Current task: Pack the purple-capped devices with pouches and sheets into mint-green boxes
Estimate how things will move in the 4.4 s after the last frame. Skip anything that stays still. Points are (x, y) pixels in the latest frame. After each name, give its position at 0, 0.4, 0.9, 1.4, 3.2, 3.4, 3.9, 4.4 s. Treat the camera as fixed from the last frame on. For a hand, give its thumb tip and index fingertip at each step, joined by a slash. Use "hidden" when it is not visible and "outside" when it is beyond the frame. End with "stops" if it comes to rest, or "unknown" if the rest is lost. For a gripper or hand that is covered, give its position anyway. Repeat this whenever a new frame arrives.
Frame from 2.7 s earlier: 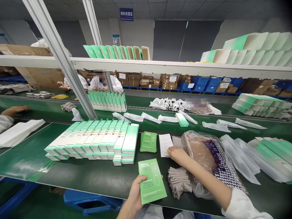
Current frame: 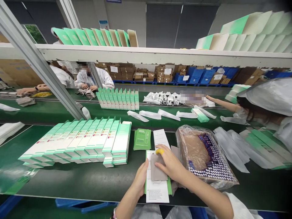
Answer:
green instruction booklet: (169, 182) (163, 171) (161, 154) (159, 152) outside outside outside (183, 208)
white printed sheet: (157, 186) (152, 174) (151, 156) (149, 157) hidden hidden hidden (167, 194)
gray cloth pouch: (158, 168) (155, 162) (154, 150) (152, 149) hidden hidden outside (168, 209)
device in white sleeve: (150, 115) (150, 115) (153, 111) (167, 109) hidden outside outside (186, 188)
left hand: (152, 159)/(156, 160) (156, 160)/(154, 153) (154, 149)/(153, 146) (152, 148)/(151, 144) outside outside outside (166, 214)/(171, 194)
right hand: (156, 163)/(154, 154) (157, 152)/(152, 145) (155, 114)/(156, 111) (164, 101)/(164, 101) outside/(184, 187) (182, 199)/(180, 191) (185, 182)/(185, 172) (188, 173)/(184, 162)

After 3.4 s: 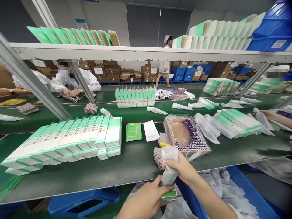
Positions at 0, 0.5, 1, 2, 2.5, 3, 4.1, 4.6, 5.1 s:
green instruction booklet: (169, 195) (174, 196) (168, 170) (152, 141) (145, 141) (147, 148) hidden (161, 131) (143, 136)
white printed sheet: hidden hidden (155, 163) (141, 157) (141, 160) (141, 163) hidden (154, 144) hidden
gray cloth pouch: hidden (174, 199) (157, 174) hidden hidden hidden hidden hidden hidden
device in white sleeve: (169, 165) (169, 155) (162, 141) (138, 132) (140, 127) (143, 134) hidden (165, 126) (138, 117)
mint-green and white box: (114, 131) (114, 131) (114, 131) (114, 131) (114, 131) (114, 127) (142, 133) (145, 155) (138, 147)
left hand: (159, 199)/(176, 187) (158, 198)/(181, 191) (156, 177)/(159, 164) (140, 140)/(144, 140) (150, 148)/(140, 135) (123, 132)/(117, 123) (148, 141)/(139, 122) (153, 158)/(147, 141) (146, 150)/(134, 137)
right hand: (165, 160)/(164, 157) (168, 150)/(168, 145) (171, 144)/(169, 139) (146, 139)/(149, 130) (143, 144)/(146, 136) (151, 137)/(149, 136) unknown

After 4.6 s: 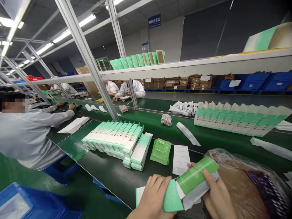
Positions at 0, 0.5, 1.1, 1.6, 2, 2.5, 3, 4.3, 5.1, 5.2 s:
green instruction booklet: (196, 176) (166, 172) hidden hidden hidden hidden hidden hidden hidden hidden
device in white sleeve: (200, 190) (177, 171) (151, 179) (158, 184) (163, 185) (161, 182) hidden hidden hidden hidden
mint-green and white box: (164, 196) (156, 182) (155, 180) (158, 183) (164, 184) (162, 181) (164, 182) (166, 184) (161, 183) (161, 183)
purple batteries: hidden hidden hidden (229, 207) (223, 178) (159, 182) (163, 183) hidden hidden hidden
left hand: (172, 209)/(171, 178) (165, 194)/(156, 166) (161, 190)/(159, 173) (162, 193)/(161, 175) (168, 197)/(165, 177) (149, 183)/(161, 171) (155, 180)/(164, 172) (161, 194)/(160, 191) (162, 191)/(161, 188) (161, 191)/(162, 188)
right hand: (203, 168)/(201, 163) (165, 177)/(173, 161) (154, 186)/(152, 174) (228, 207)/(227, 205) (216, 184)/(215, 177) (178, 190)/(178, 174) (167, 182)/(172, 170) (169, 196)/(166, 178) (169, 191)/(165, 181) (169, 191)/(165, 181)

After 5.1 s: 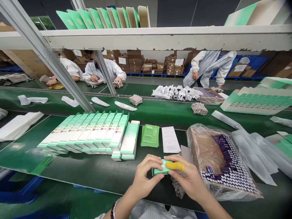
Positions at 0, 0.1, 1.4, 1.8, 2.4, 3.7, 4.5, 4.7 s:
mint-green and white box: (162, 167) (162, 167) (168, 165) (184, 100) (232, 105) stops
green instruction booklet: (150, 136) (150, 136) (150, 136) (150, 136) (149, 135) (157, 169) (177, 182) (177, 176)
white printed sheet: (171, 139) (171, 139) (171, 139) (171, 139) (171, 139) (163, 148) (166, 179) (166, 177)
right hand: (170, 171)/(166, 164) (170, 171)/(166, 164) (165, 173)/(163, 161) (187, 111)/(188, 110) (156, 142)/(155, 132) (174, 158)/(170, 158) (169, 161)/(163, 152) (178, 151)/(172, 146)

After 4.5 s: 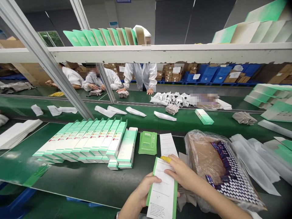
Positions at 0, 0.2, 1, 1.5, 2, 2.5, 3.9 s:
green instruction booklet: (174, 193) (175, 187) (167, 182) (166, 180) (166, 180) (169, 171) hidden
white printed sheet: (162, 190) (162, 187) (156, 183) (156, 183) (155, 181) (159, 174) hidden
gray cloth pouch: hidden hidden (183, 164) (181, 164) (183, 166) (181, 174) hidden
device in white sleeve: (136, 112) (136, 112) (136, 112) (136, 112) (136, 112) (136, 112) (170, 117)
left hand: (163, 182)/(168, 175) (160, 180)/(161, 172) (154, 177)/(154, 171) (154, 176)/(153, 170) (153, 175)/(152, 170) (158, 168)/(158, 162) unknown
right hand: (166, 170)/(161, 161) (175, 159)/(170, 154) (186, 157)/(185, 156) (182, 157)/(180, 153) (183, 160)/(181, 158) (176, 164)/(175, 157) (165, 117)/(167, 115)

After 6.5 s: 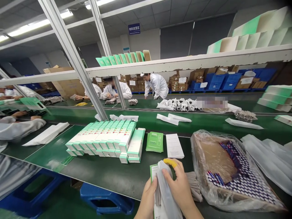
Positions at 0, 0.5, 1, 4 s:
green instruction booklet: (152, 173) (160, 181) (168, 177) (194, 164)
device in white sleeve: (167, 189) (167, 185) (174, 177) (199, 173)
left hand: (156, 175)/(159, 172) (175, 203)/(165, 166) (174, 198)/(161, 165) unknown
right hand: (165, 169)/(164, 162) (167, 177)/(166, 171) (167, 171)/(170, 163) (198, 157)/(202, 151)

